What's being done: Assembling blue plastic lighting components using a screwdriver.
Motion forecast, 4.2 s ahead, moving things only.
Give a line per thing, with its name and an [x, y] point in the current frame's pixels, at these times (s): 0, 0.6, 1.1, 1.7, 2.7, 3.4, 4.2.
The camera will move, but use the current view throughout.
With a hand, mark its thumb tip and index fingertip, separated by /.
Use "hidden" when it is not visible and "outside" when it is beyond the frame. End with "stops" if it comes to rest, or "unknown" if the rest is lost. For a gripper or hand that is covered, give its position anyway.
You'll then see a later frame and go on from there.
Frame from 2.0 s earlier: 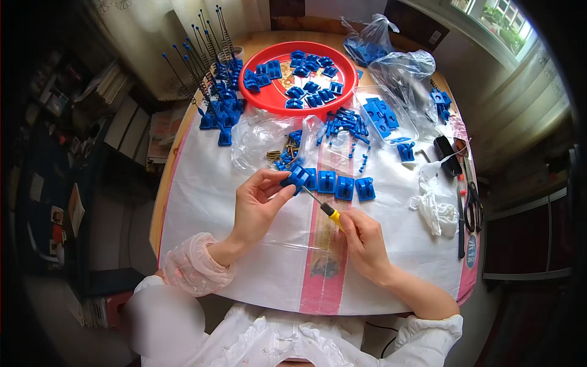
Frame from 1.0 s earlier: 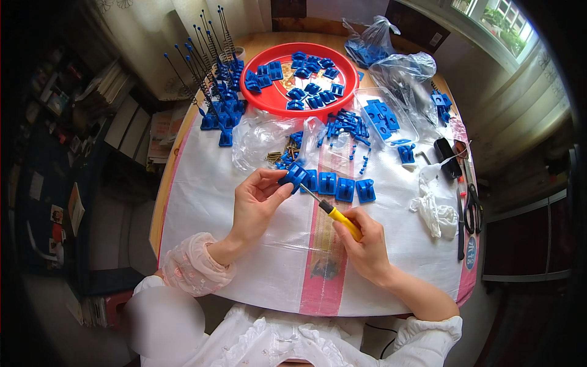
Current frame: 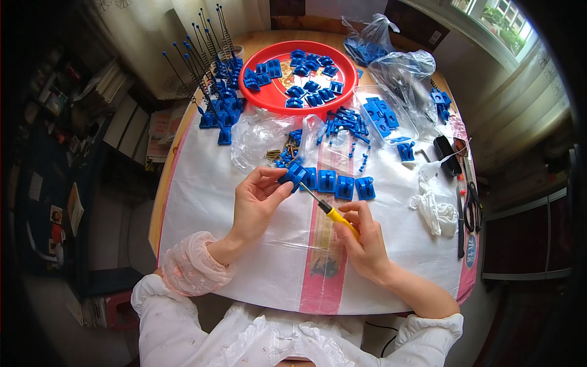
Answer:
right hand: [337, 223]/[341, 212] [336, 221]/[341, 215] [341, 220]/[339, 219] [338, 220]/[336, 216] [348, 213]/[352, 201] [340, 218]/[339, 222] [344, 217]/[329, 226]

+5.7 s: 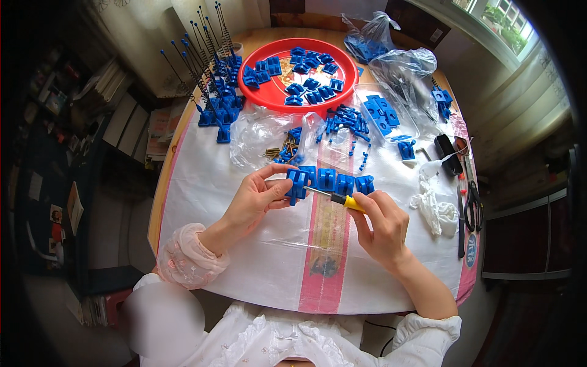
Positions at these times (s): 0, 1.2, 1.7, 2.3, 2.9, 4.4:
yellow-handled screwdriver: [343, 200] [335, 217] [334, 218] [334, 212] [338, 208] [338, 222]
left hand: [289, 180]/[297, 169] [296, 198]/[301, 192] [296, 197]/[301, 190] [294, 188]/[302, 179] [296, 193]/[302, 180] [301, 202]/[306, 186]
right hand: [353, 208]/[357, 197] [344, 227]/[346, 214] [338, 226]/[340, 224] [341, 223]/[348, 214] [344, 218]/[349, 206] [344, 215]/[340, 231]

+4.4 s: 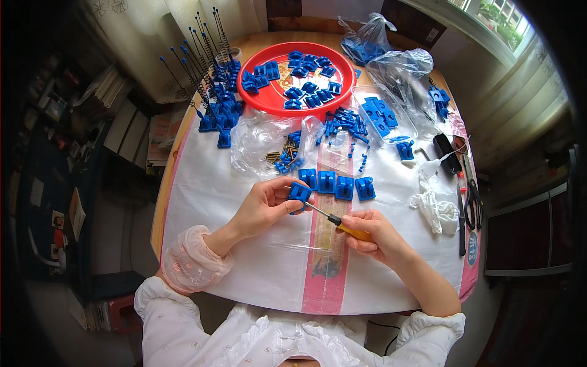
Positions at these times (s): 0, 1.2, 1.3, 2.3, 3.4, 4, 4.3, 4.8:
yellow-handled screwdriver: [338, 223] [337, 226] [335, 228] [333, 230] [349, 214] [355, 197] [333, 241] [333, 242]
blue plastic bracket with pivot arm: [299, 195] [298, 198] [299, 199] [298, 201] [306, 192] [303, 192] [319, 219] [322, 225]
left hand: [302, 205]/[307, 188] [301, 207]/[308, 191] [301, 208]/[308, 192] [301, 211]/[307, 195] [301, 201]/[310, 182] [302, 198]/[312, 179] [316, 223]/[327, 207] [320, 238]/[331, 217]
right hand: [345, 216]/[341, 232] [333, 231]/[336, 233] [335, 229]/[336, 235] [334, 230]/[334, 237] [350, 224]/[357, 215] [354, 207]/[361, 192] [327, 248]/[327, 219] [340, 241]/[330, 225]

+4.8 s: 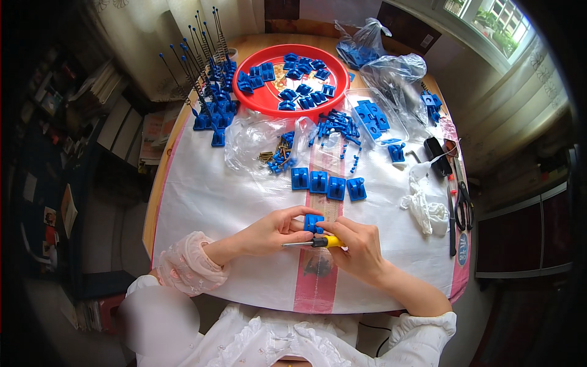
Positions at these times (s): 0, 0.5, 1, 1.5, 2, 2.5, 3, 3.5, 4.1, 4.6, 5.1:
yellow-handled screwdriver: [325, 241] [325, 235] [333, 208] stops
blue plastic bracket with pivot arm: [314, 224] [314, 226] [301, 204] [290, 196] stops
left hand: [311, 237]/[323, 216] [311, 236]/[319, 222] [292, 197]/[301, 194] [281, 187]/[290, 185] [284, 189]/[291, 187] [290, 194]/[294, 191] stops
right hand: [332, 240]/[322, 224] [324, 236]/[325, 223] [334, 220]/[343, 209] [342, 222]/[350, 216] [342, 223]/[348, 220] [344, 215]/[347, 211] [337, 222]/[345, 215] [338, 216]/[346, 208] stops

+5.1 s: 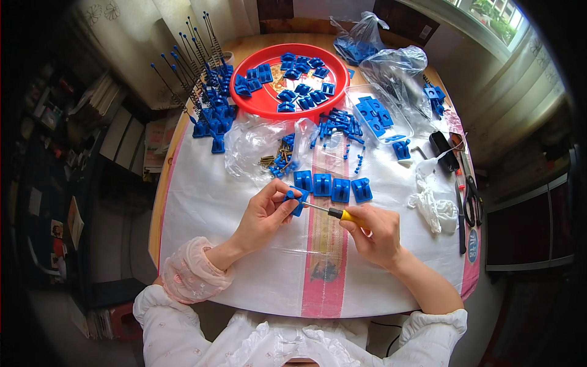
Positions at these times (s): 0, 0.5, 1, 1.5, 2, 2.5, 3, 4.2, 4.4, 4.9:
yellow-handled screwdriver: [341, 214] [337, 214] [340, 212] [339, 216] [339, 217] [340, 220] [340, 222] [341, 223] [340, 224] [340, 228]
right hand: [344, 222]/[350, 212] [341, 222]/[349, 214] [346, 218]/[351, 212] [344, 225]/[349, 215] [340, 224]/[344, 223] [341, 227]/[351, 223] [341, 231]/[354, 225] [341, 231]/[349, 223] [338, 230]/[346, 230] [340, 234]/[349, 230]

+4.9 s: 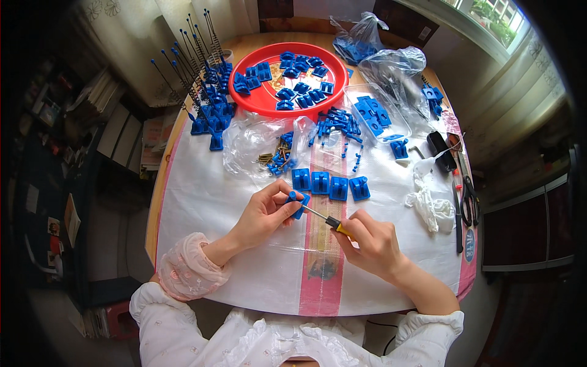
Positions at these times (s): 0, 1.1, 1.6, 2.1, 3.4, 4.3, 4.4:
yellow-handled screwdriver: [338, 226] [337, 221] [333, 228] [335, 222] [356, 213] [331, 241] [330, 242]
blue plastic bracket with pivot arm: [297, 203] [296, 203] [296, 203] [297, 205] [301, 208] [313, 234] [313, 234]
left hand: [298, 205]/[296, 200] [298, 204]/[296, 199] [298, 204]/[297, 199] [299, 207]/[297, 202] [305, 216]/[306, 197] [316, 246]/[325, 235] [313, 247]/[322, 237]
right hand: [338, 232]/[347, 228] [334, 227]/[343, 220] [335, 222]/[333, 238] [334, 230]/[339, 221] [342, 225]/[350, 214] [321, 250]/[329, 241] [321, 251]/[330, 241]

